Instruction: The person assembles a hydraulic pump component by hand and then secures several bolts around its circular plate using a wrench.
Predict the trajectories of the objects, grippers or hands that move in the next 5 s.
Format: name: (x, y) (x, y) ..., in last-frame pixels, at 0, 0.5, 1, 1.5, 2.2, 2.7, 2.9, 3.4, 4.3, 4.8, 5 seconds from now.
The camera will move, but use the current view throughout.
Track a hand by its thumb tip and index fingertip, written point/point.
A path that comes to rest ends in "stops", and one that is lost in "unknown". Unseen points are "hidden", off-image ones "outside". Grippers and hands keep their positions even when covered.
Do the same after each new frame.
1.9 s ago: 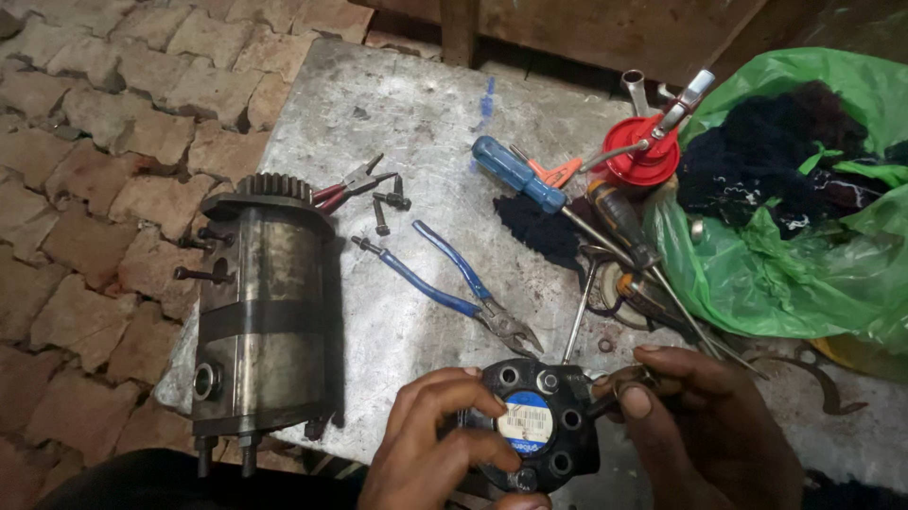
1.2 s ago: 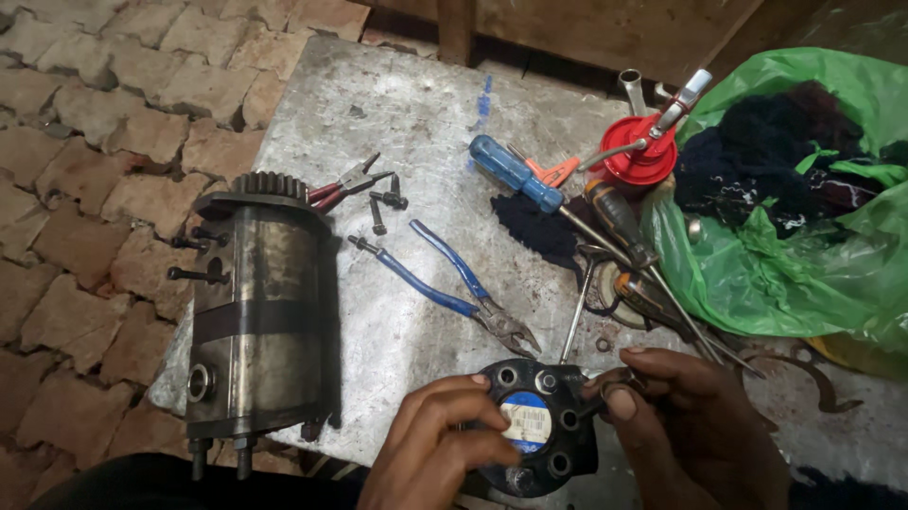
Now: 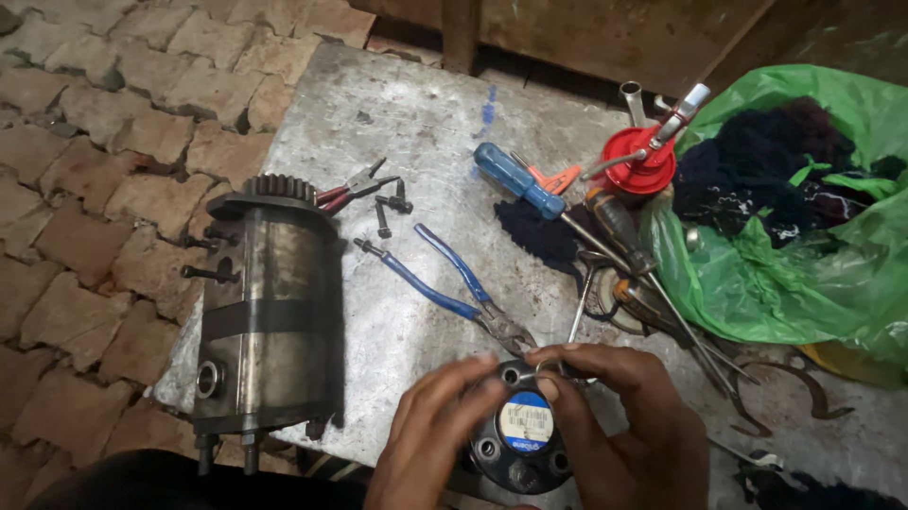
dark steel bolt: (543, 373) (506, 376) (515, 377) (514, 376) (515, 377) (522, 370) (513, 375) stops
dark steel bolt: (382, 221) (382, 221) (382, 221) (382, 221) (382, 221) (382, 221) (382, 221) (382, 221) (382, 221) (382, 221) (391, 240)
left hand: (530, 496)/(494, 384) (523, 469)/(494, 362) (528, 461)/(502, 353) (531, 487)/(505, 363) (541, 504)/(513, 347) (538, 499)/(516, 350) (535, 503)/(515, 357) (536, 508)/(513, 352) (539, 506)/(514, 348) (465, 427)/(464, 307) (411, 239)/(389, 216)
right hand: (552, 389)/(569, 364) (521, 402)/(525, 372) (528, 409)/(527, 364) (528, 395)/(535, 368) (529, 397)/(530, 367) (516, 392)/(543, 357) (528, 398)/(533, 368) (513, 405)/(523, 355) (502, 385)/(532, 358) (556, 359)/(566, 318) (599, 335)/(602, 313)

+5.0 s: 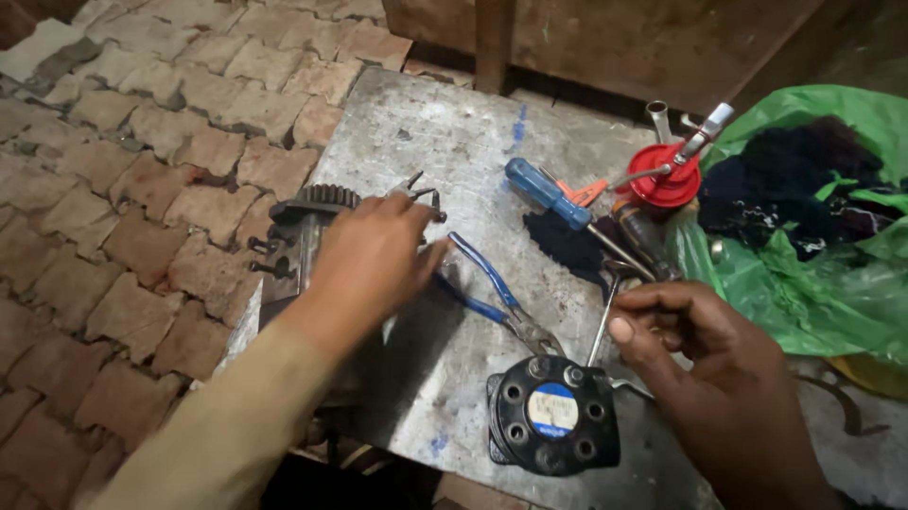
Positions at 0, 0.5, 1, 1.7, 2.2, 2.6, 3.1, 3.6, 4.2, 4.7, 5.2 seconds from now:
dark steel bolt: (426, 244) (455, 299) (498, 381) (522, 401) (517, 396) (511, 396) hidden hidden hidden hidden hidden
left hand: (444, 246)/(424, 225) (426, 241)/(419, 239) (478, 377)/(487, 375) (518, 412)/(513, 402) (538, 421)/(517, 386) (515, 409)/(532, 382) (538, 406)/(547, 378) (577, 411)/(566, 366) (608, 424)/(580, 374) (553, 417)/(554, 375) (526, 413)/(523, 366)
right hand: (624, 341)/(627, 321) (604, 344)/(606, 325) (526, 429)/(536, 372) (531, 426)/(534, 393) (598, 396)/(617, 343) (589, 380)/(606, 354) (507, 286)/(521, 260) (446, 271)/(463, 248) (463, 208)/(468, 212) (721, 430)/(715, 397) (710, 444)/(705, 418)

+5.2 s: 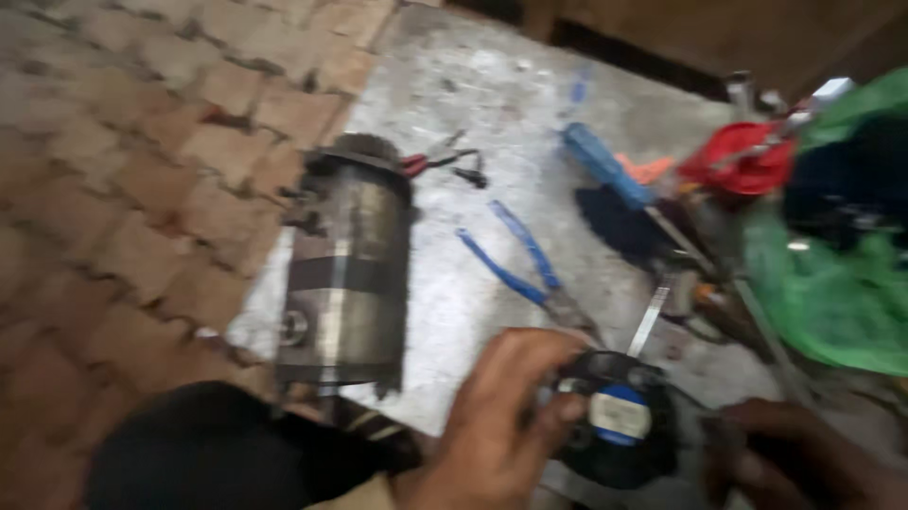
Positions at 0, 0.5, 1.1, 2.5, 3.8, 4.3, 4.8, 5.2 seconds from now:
dark steel bolt: hidden (676, 435) hidden (650, 419) stops
left hand: (569, 406)/(568, 356) (568, 406)/(581, 378) (595, 418)/(582, 373) (552, 404)/(556, 370) (564, 406)/(563, 383) (569, 408)/(567, 385) (561, 405)/(553, 385) (573, 410)/(556, 386)
right hand: (735, 447)/(733, 419) (699, 459)/(702, 427) (672, 427)/(662, 397) (649, 445)/(662, 409) (649, 445)/(666, 408) (650, 445)/(662, 412) (650, 450)/(650, 419) (648, 447)/(648, 410)

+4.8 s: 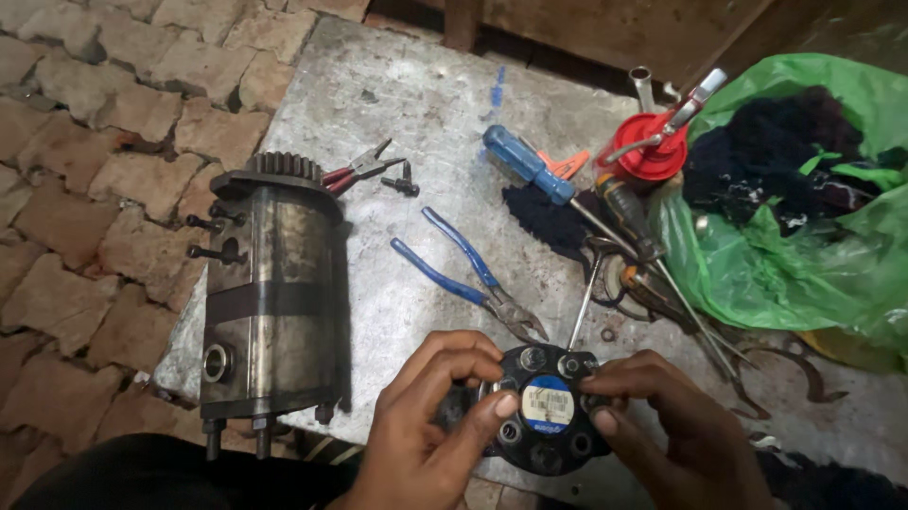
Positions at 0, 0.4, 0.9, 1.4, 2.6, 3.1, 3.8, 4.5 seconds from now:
right hand: (600, 430)/(597, 400) (598, 427)/(594, 392) (580, 419)/(604, 384) (596, 426)/(591, 395) (604, 423)/(593, 397) (587, 419)/(596, 392) (600, 423)/(597, 399) (580, 421)/(583, 394)

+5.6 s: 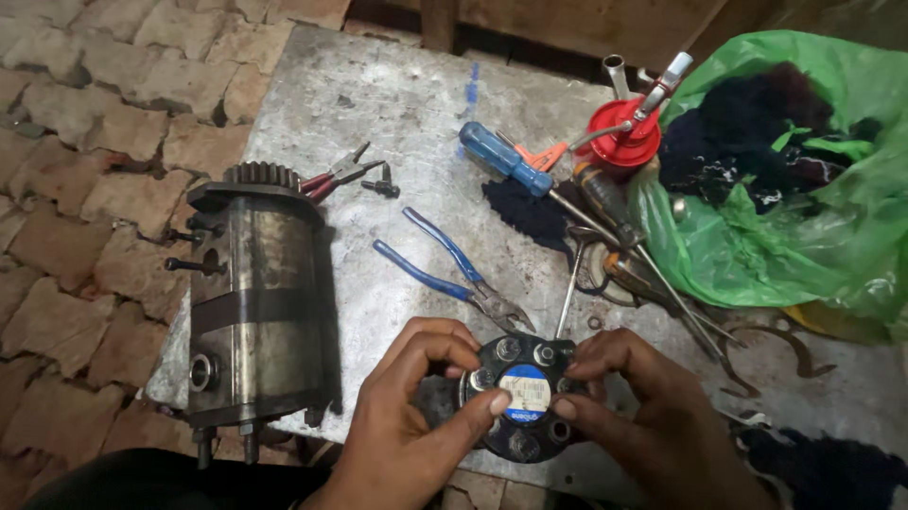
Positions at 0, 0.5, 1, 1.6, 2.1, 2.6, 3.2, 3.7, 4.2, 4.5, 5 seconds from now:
dark steel bolt: (481, 380) (480, 374) (480, 376) (481, 376) (482, 376) (474, 372) (463, 378) (467, 383) (470, 379) stops
dark steel bolt: (567, 385) (569, 381) (570, 383) (571, 385) (573, 385) (559, 380) (544, 386) (552, 390) (557, 388) (556, 386) hidden
left hand: (499, 400)/(478, 371) (488, 391)/(487, 375) (501, 392)/(485, 369) (484, 394)/(501, 373) (487, 395)/(486, 375) (475, 389)/(476, 356) (461, 412)/(471, 361) (463, 398)/(475, 373) (474, 403)/(474, 380) (469, 397)/(480, 373) (481, 395)/(472, 369)
right hand: (562, 409)/(575, 384) (556, 403)/(575, 373) (571, 409)/(578, 377) (581, 402)/(564, 384) (569, 409)/(590, 389) (554, 404)/(573, 385) (538, 414)/(558, 398) (547, 416)/(566, 397) (557, 418)/(559, 388) (551, 415)/(567, 391) (549, 383)/(547, 334)

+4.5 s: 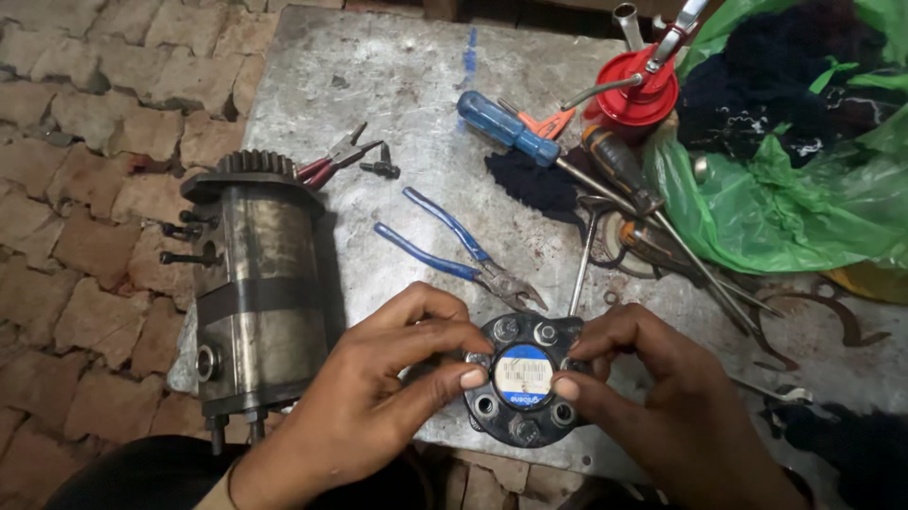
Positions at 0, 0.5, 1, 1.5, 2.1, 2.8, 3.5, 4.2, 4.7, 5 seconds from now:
left hand: (475, 380)/(487, 354) (487, 377)/(477, 351) (488, 380)/(503, 351) (502, 383)/(497, 355) (495, 386)/(488, 357) (493, 392)/(496, 348) stops
right hand: (567, 395)/(584, 369) (559, 363)/(557, 312) (539, 339)/(510, 320) (544, 342)/(524, 323) (530, 345)/(507, 327) (530, 351)/(509, 330) (525, 350)/(518, 330) (522, 360)/(514, 330) stops

